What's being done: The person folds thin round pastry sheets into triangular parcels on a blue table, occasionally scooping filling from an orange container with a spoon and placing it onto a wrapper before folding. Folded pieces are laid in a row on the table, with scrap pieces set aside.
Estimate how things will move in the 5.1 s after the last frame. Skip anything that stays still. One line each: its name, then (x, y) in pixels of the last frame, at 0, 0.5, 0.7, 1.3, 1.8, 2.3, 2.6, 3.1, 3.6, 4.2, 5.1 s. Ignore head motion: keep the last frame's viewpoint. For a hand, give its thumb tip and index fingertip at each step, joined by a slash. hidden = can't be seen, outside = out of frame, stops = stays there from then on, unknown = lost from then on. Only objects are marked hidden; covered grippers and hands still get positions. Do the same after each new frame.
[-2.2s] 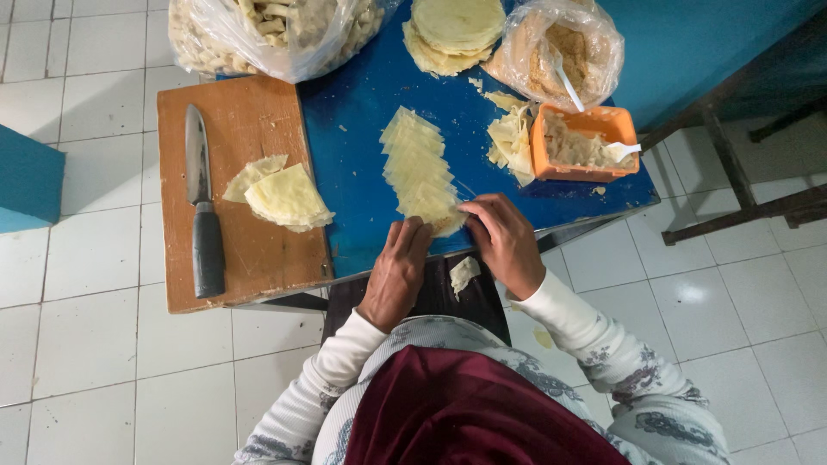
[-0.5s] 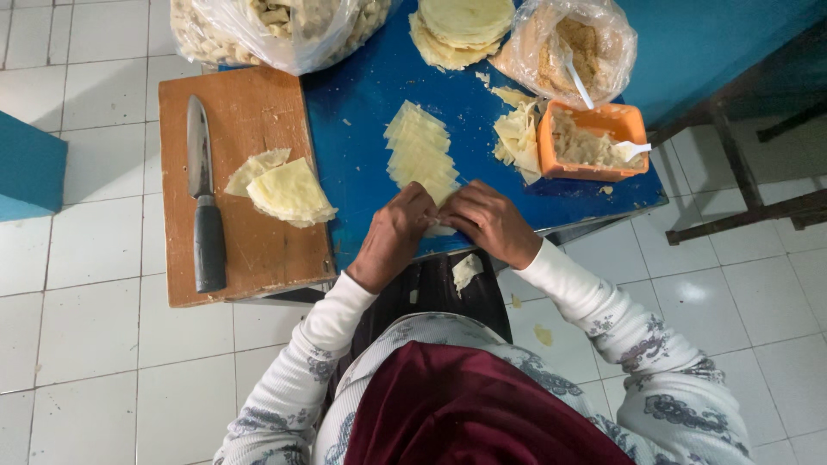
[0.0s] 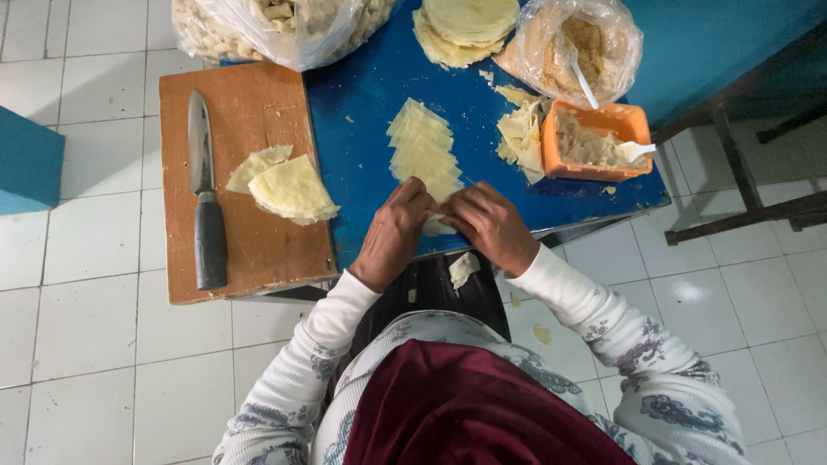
thin pastry wrapper: (437, 216) (434, 211) (436, 204) (439, 198) (452, 172) (442, 203) (434, 211) (438, 215) (436, 216) (443, 218) (444, 222)
left hand: (430, 209)/(431, 208) (430, 232)/(427, 208) (437, 247)/(436, 217) (444, 250)/(437, 215) (429, 215)/(420, 185) (429, 208)/(430, 194) (436, 220)/(436, 204) (437, 223)/(437, 207) (440, 226)/(438, 207) (438, 226)/(431, 204) (440, 232)/(433, 213)
right hand: (445, 219)/(446, 208) (458, 216)/(435, 183) (462, 192)/(429, 157) (439, 192)/(422, 158) (465, 176)/(447, 143) (448, 218)/(449, 194) (445, 215)/(448, 205) (456, 219)/(460, 200) (456, 223)/(446, 213) (448, 228)/(444, 207) (452, 232)/(461, 220)

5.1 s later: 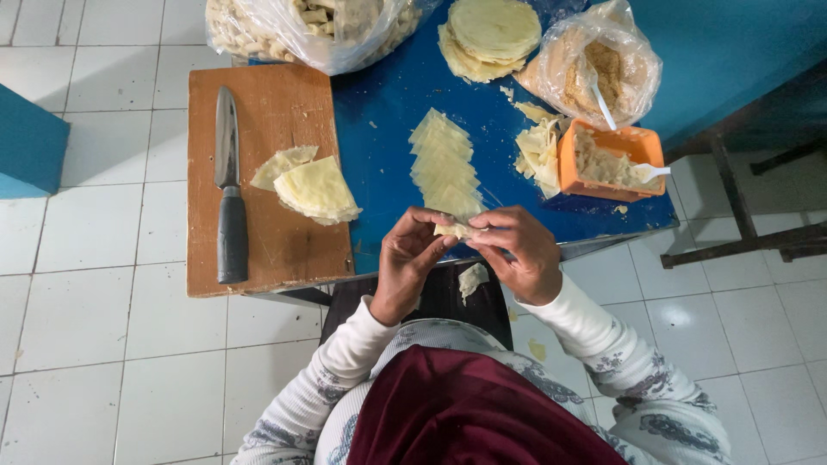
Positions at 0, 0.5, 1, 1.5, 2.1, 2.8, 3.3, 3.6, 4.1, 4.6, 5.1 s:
white plastic spoon: (601, 101) (601, 101) (601, 101) (601, 101) (593, 99) (592, 103) (617, 92) (607, 103) (573, 140) (476, 222) (479, 217)
thin pastry wrapper: (457, 231) (462, 235) (454, 168) hidden hidden hidden hidden hidden hidden hidden hidden
left hand: (453, 241)/(446, 221) (457, 245)/(457, 233) (434, 231)/(425, 222) (438, 227)/(425, 206) (432, 226)/(425, 215) (430, 227)/(428, 215) (428, 225)/(432, 211) (427, 229)/(427, 200) (427, 230)/(420, 194) (422, 232)/(414, 197) (425, 229)/(425, 195)
right hand: (465, 241)/(477, 229) (472, 240)/(483, 210) (462, 168)/(458, 148) (565, 3)/(554, 5) (590, 111)/(608, 109) (596, 98)/(602, 105) (623, 97)/(629, 98) (612, 103)/(613, 99) (583, 150)/(579, 140) (496, 231)/(487, 221) (503, 222)/(495, 214)

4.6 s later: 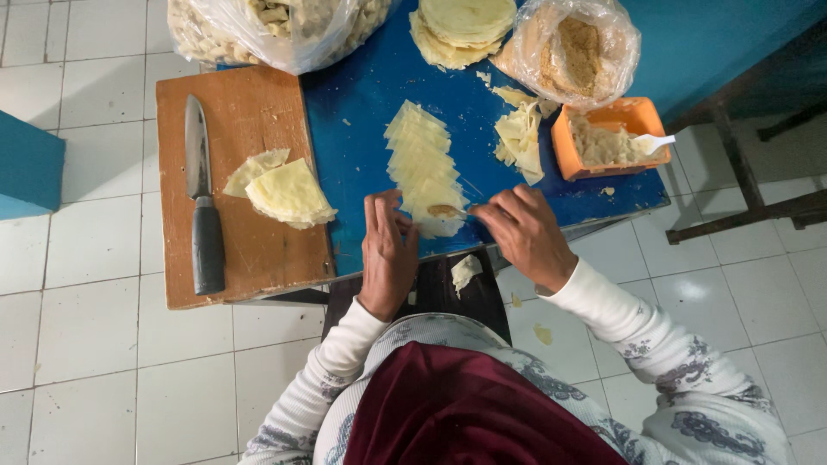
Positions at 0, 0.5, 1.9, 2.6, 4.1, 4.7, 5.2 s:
white plastic spoon: (463, 213) (465, 209) (584, 85) stops
left hand: (410, 227)/(398, 192) (413, 224)/(409, 190) (426, 220)/(416, 182) (437, 248)/(433, 212) (431, 209)/(429, 211) (433, 215)/(431, 207) (431, 216)/(432, 199)
right hand: (486, 221)/(475, 211) (492, 212)/(482, 204) (463, 223)/(452, 207) (453, 228)/(445, 211) (447, 212)/(447, 207) (444, 208)/(443, 201) (445, 207)/(442, 197)

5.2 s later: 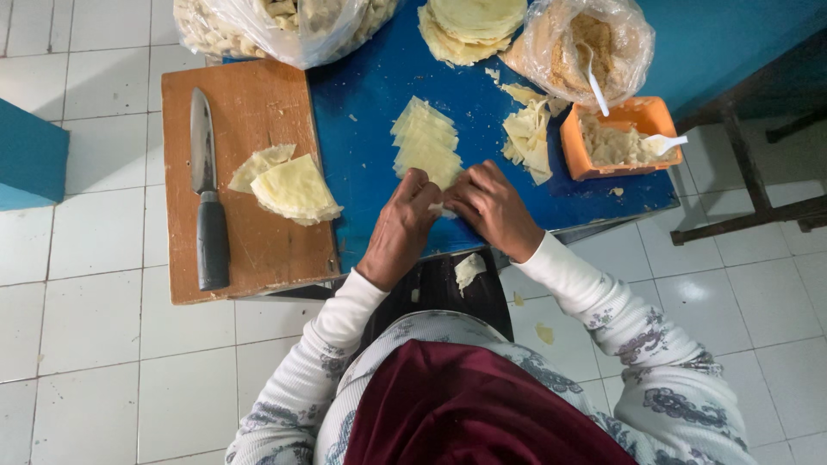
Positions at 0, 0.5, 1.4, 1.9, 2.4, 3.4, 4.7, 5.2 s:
white plastic spoon: (594, 83) (594, 83) (594, 83) (594, 83) (625, 68) (603, 86) (506, 165) (584, 61)
thin pastry wrapper: (439, 208) (438, 202) (403, 6) hidden hidden hidden hidden hidden
left hand: (436, 214)/(438, 196) (429, 222)/(428, 199) (452, 241)/(455, 210) (451, 239)/(449, 213) (439, 234)/(439, 216) (419, 220)/(411, 202) (422, 207)/(420, 191) (429, 208)/(427, 188)
right hand: (450, 205)/(447, 195) (466, 205)/(441, 181) (417, 14)/outside (599, 51)/(608, 49) (645, 94)/(642, 84) (631, 100)/(622, 87) (549, 184)/(540, 175) (560, 114)/(545, 108)

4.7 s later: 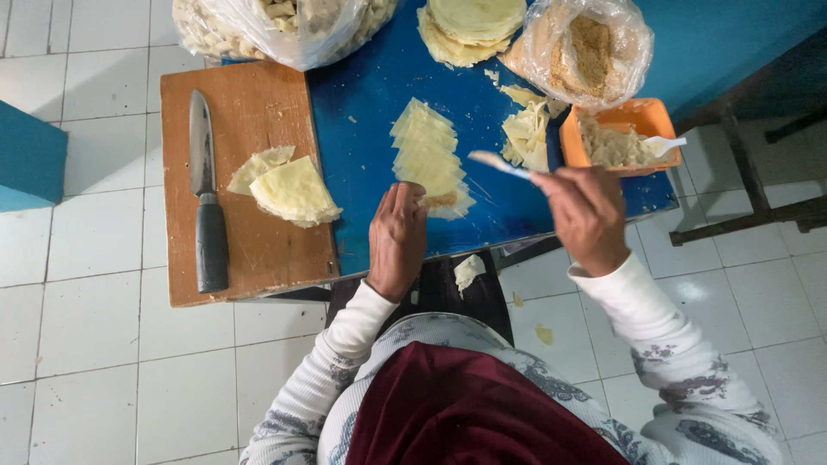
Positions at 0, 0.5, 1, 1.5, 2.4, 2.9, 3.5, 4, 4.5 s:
white plastic spoon: (505, 167) (583, 63) (591, 79) stops
thin pastry wrapper: (446, 201) (447, 202) (446, 202) (445, 202) (441, 206) (442, 197) (436, 202) (437, 195) (432, 180)
left hand: (421, 208)/(419, 193) (428, 209)/(427, 190) (434, 219)/(427, 190) (435, 221)/(428, 191) (437, 224)/(430, 194) (435, 210)/(433, 198) (433, 207)/(432, 197) (431, 191)/(427, 191) (426, 214)/(426, 192)
right hand: (548, 186)/(539, 176) (559, 116)/(544, 110) (476, 202)/(479, 198) (476, 201)/(479, 196) (461, 217)/(454, 197) (454, 190)/(454, 185) (444, 205)/(445, 195) (449, 195)/(443, 186) (459, 189)/(436, 162)

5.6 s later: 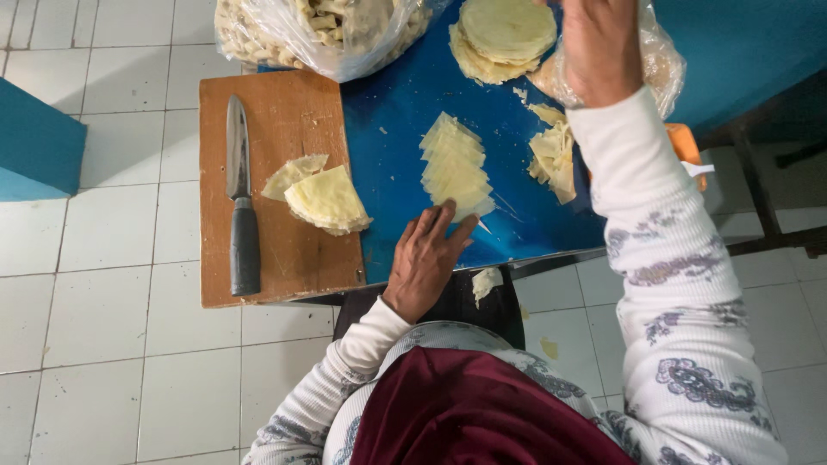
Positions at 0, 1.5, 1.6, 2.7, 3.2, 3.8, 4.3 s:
white plastic spoon: hidden (627, 103) (625, 105) (482, 197) (515, 186) (618, 110) (618, 110)
left hand: (465, 243)/(474, 215) (457, 240)/(462, 214) (455, 240)/(461, 214) (436, 215)/(425, 204) (438, 208)/(434, 198) (455, 216)/(444, 195) (452, 223)/(448, 194)

